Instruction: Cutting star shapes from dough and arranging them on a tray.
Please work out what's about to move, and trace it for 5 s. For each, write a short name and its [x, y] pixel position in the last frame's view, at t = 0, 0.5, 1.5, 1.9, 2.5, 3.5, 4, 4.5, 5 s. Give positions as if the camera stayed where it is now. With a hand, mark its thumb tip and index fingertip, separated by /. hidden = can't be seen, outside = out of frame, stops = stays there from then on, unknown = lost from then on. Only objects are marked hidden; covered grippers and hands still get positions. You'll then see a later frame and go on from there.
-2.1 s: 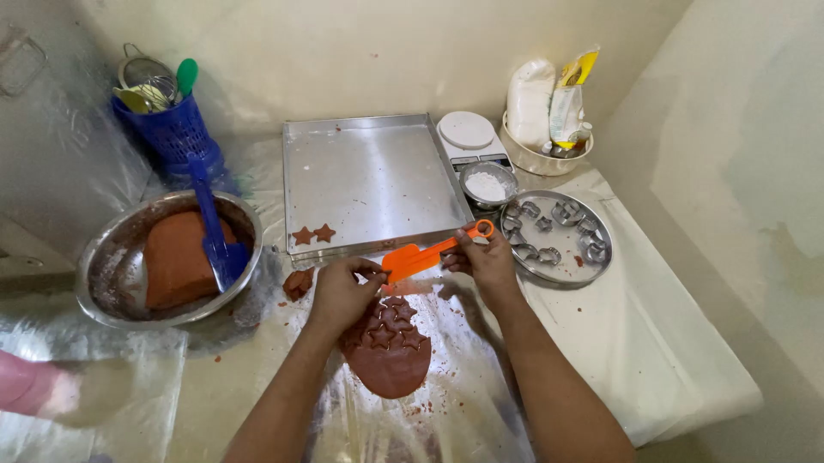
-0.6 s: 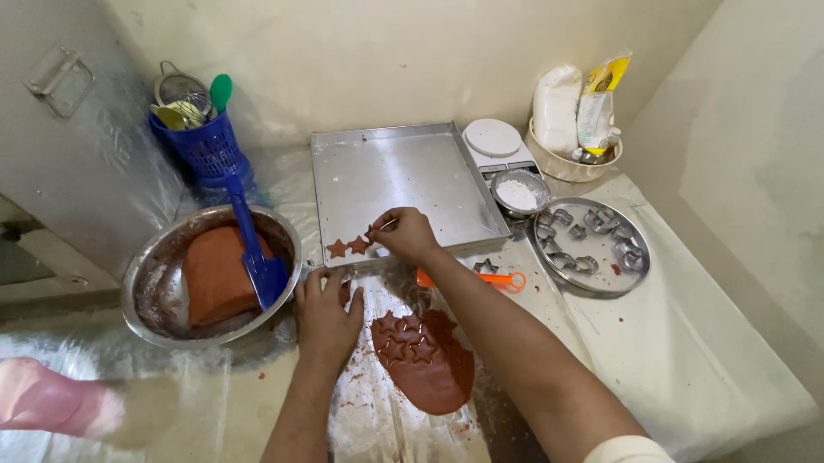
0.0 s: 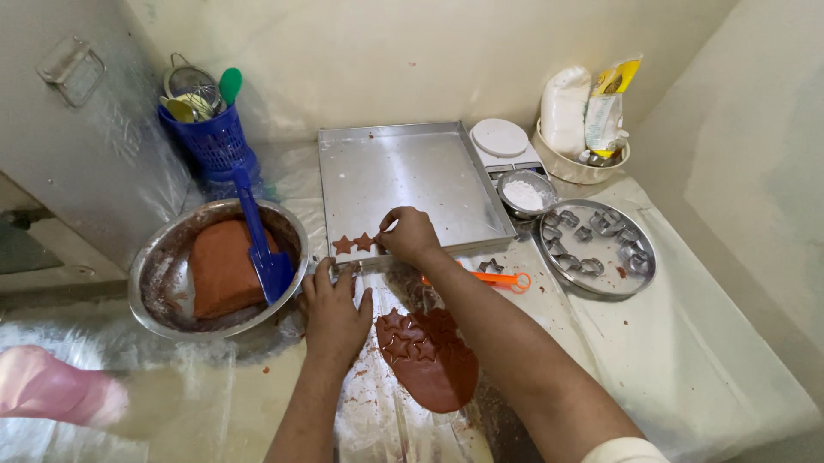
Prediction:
left hand: [369, 294]/[352, 268] [368, 293]/[351, 267] [392, 315]/[389, 306] [403, 316]/[402, 304] [433, 318]/[427, 311] [436, 315]/[428, 311] [433, 310]/[425, 301] [342, 286]/[336, 281] [409, 320]/[408, 307]
right hand: [380, 238]/[387, 233] [382, 237]/[385, 235] [482, 281]/[483, 265] [500, 277]/[493, 266] [498, 287]/[494, 282] [487, 286]/[486, 280] [487, 284]/[486, 276] [486, 283]/[485, 277] [477, 287]/[476, 280]

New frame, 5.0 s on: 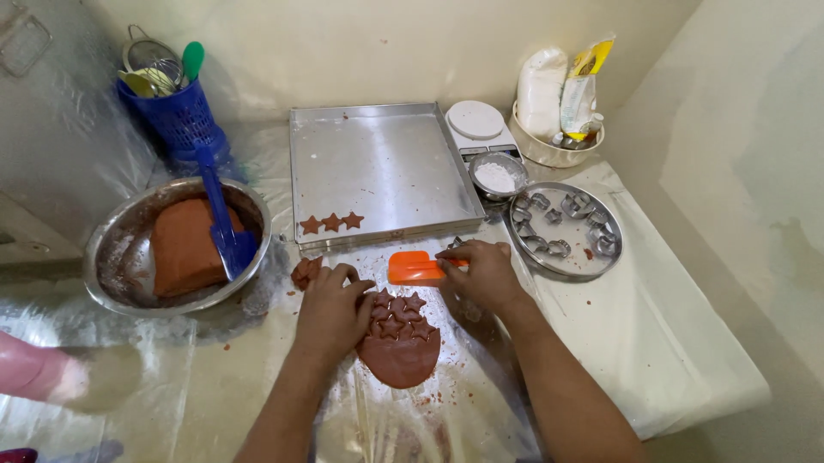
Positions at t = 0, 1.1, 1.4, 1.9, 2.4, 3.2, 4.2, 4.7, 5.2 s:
orange spatula: [435, 266] [434, 268] [435, 267] [433, 264] [417, 270] [400, 267] [397, 257] [406, 270] [406, 270]
brown dough star: [358, 299] [358, 299] [358, 299] [358, 299] [358, 299] [360, 301] [352, 281] [357, 279] [380, 216]
left hand: [372, 298]/[371, 286] [312, 269]/[306, 263] [311, 267]/[300, 258] [308, 269]/[308, 267] [354, 292]/[344, 290] [357, 299]/[344, 297] [348, 282]/[346, 275] [357, 277]/[364, 265] [341, 282]/[334, 271]
right hand: [442, 266]/[442, 260] [439, 268]/[439, 262] [439, 266]/[440, 260] [439, 264]/[439, 258] [422, 268]/[423, 264] [405, 264]/[404, 258] [403, 261]/[403, 252] [364, 283]/[358, 260] [383, 214]/[380, 200]

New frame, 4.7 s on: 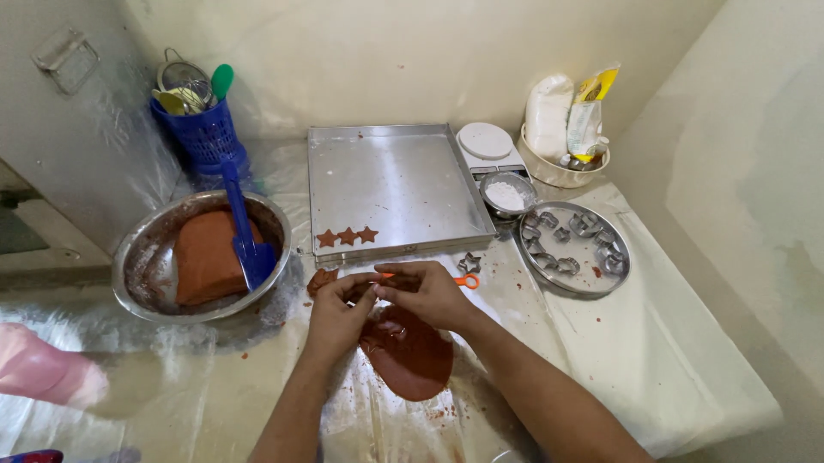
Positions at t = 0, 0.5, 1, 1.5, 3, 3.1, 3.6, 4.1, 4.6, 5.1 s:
orange spatula: [429, 279] [429, 279] [429, 279] [429, 279] [422, 283] [423, 283] [418, 284] [445, 285] [443, 286] [437, 286]
brown dough star: [377, 289] [397, 230] [386, 234] stops
left hand: [378, 287]/[384, 277] [360, 293]/[354, 282] [354, 291]/[346, 281] [356, 289]/[347, 281] [358, 291]/[356, 283] [357, 290]/[358, 281] [369, 299]/[368, 286] [396, 312]/[387, 304] [395, 311]/[386, 305] [396, 305]/[380, 282]
right hand: [383, 294]/[377, 272] [400, 229]/[397, 215] [381, 226]/[384, 216] [382, 233]/[389, 223] [449, 283]/[444, 272] [450, 292]/[444, 276] [432, 289]/[433, 278] [461, 288]/[458, 280] [459, 288]/[456, 283] [452, 288]/[448, 280]

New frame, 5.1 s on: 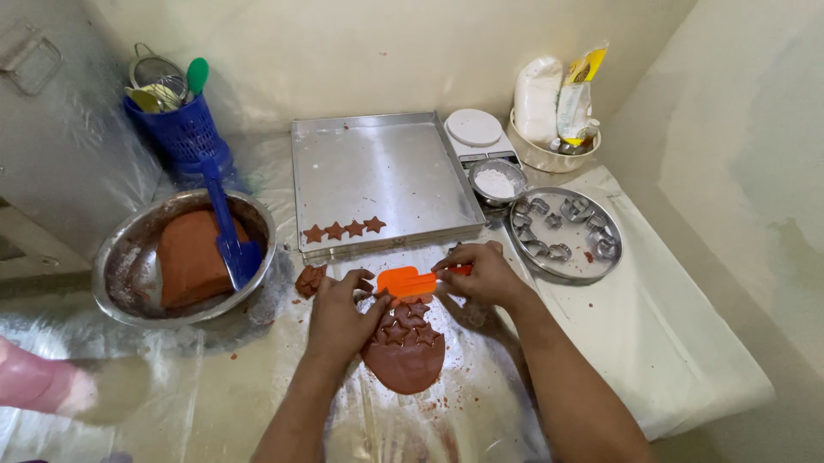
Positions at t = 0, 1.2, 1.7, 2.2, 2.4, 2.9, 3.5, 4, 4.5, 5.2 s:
brown dough star: [390, 300] [376, 283] [392, 218] [394, 224] stops
left hand: [385, 299]/[368, 277] [370, 278]/[369, 269] [346, 278]/[340, 264] [348, 280]/[342, 268] [348, 281]/[341, 268] [348, 283]/[342, 268] [348, 283]/[343, 270] [309, 285]/[317, 260] [338, 284]/[338, 268] [366, 296]/[367, 280]
right hand: [442, 279]/[438, 271] [388, 279]/[383, 263] [392, 218]/[393, 207] [394, 222]/[395, 214] [392, 223]/[393, 213] [394, 231]/[395, 224] [391, 226]/[388, 217] [386, 224]/[388, 215] [431, 282]/[428, 270] [439, 281]/[436, 272]

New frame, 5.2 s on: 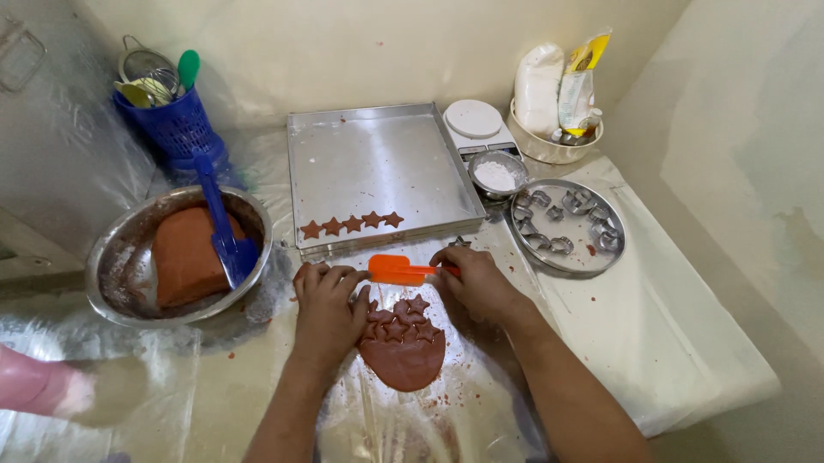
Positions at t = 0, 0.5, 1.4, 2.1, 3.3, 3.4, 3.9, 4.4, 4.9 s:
orange spatula: [416, 270] [482, 283] [452, 276] [434, 274] [428, 287] stops
brown dough star: [418, 305] [418, 305] [414, 293] [389, 280] [417, 195] [418, 202] [413, 217] stops
left hand: [366, 292]/[366, 275] [412, 310]/[409, 295] [412, 295]/[402, 275] [389, 280]/[381, 275] [359, 276]/[353, 266] stops
right hand: [440, 276]/[437, 266] [499, 279]/[498, 276] [468, 278]/[472, 268] [447, 276]/[451, 268] [417, 195]/[416, 183] [417, 197]/[415, 188] [414, 209]/[415, 203] stops

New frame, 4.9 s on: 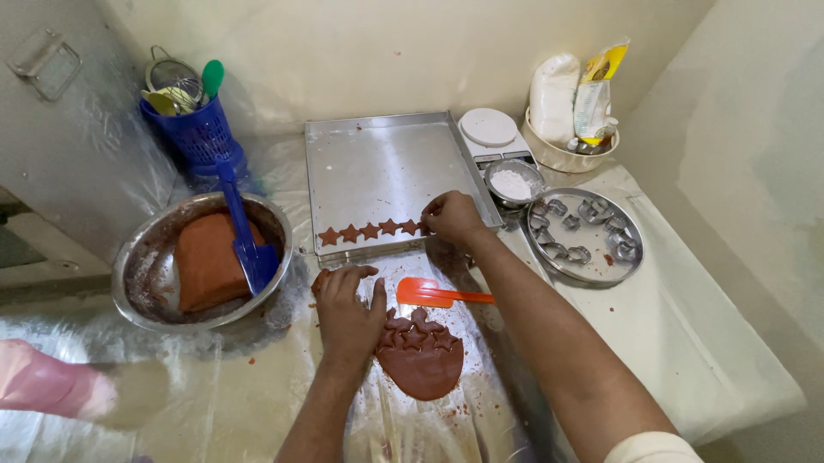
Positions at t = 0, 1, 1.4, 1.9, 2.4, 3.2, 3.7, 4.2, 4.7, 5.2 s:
orange spatula: [445, 295] [445, 295] [445, 295] [445, 295] [447, 293] [470, 289] [464, 300] [458, 304] [454, 299] [449, 302]
left hand: [379, 283]/[371, 273] [367, 286]/[371, 275] [368, 286]/[370, 275] [377, 308]/[379, 300] [395, 323]/[389, 315] [403, 323]/[397, 317] [422, 320]/[400, 318] [419, 321]/[399, 311] [412, 317]/[396, 305] [407, 321]/[396, 302]
right hand: [425, 219]/[428, 214] [425, 230]/[424, 221] [425, 234]/[422, 222] [449, 273]/[447, 262] [458, 298]/[461, 289] [487, 290]/[480, 280] [479, 297]/[469, 289] [472, 301]/[465, 297] [468, 298]/[464, 290] [460, 301]/[456, 295]

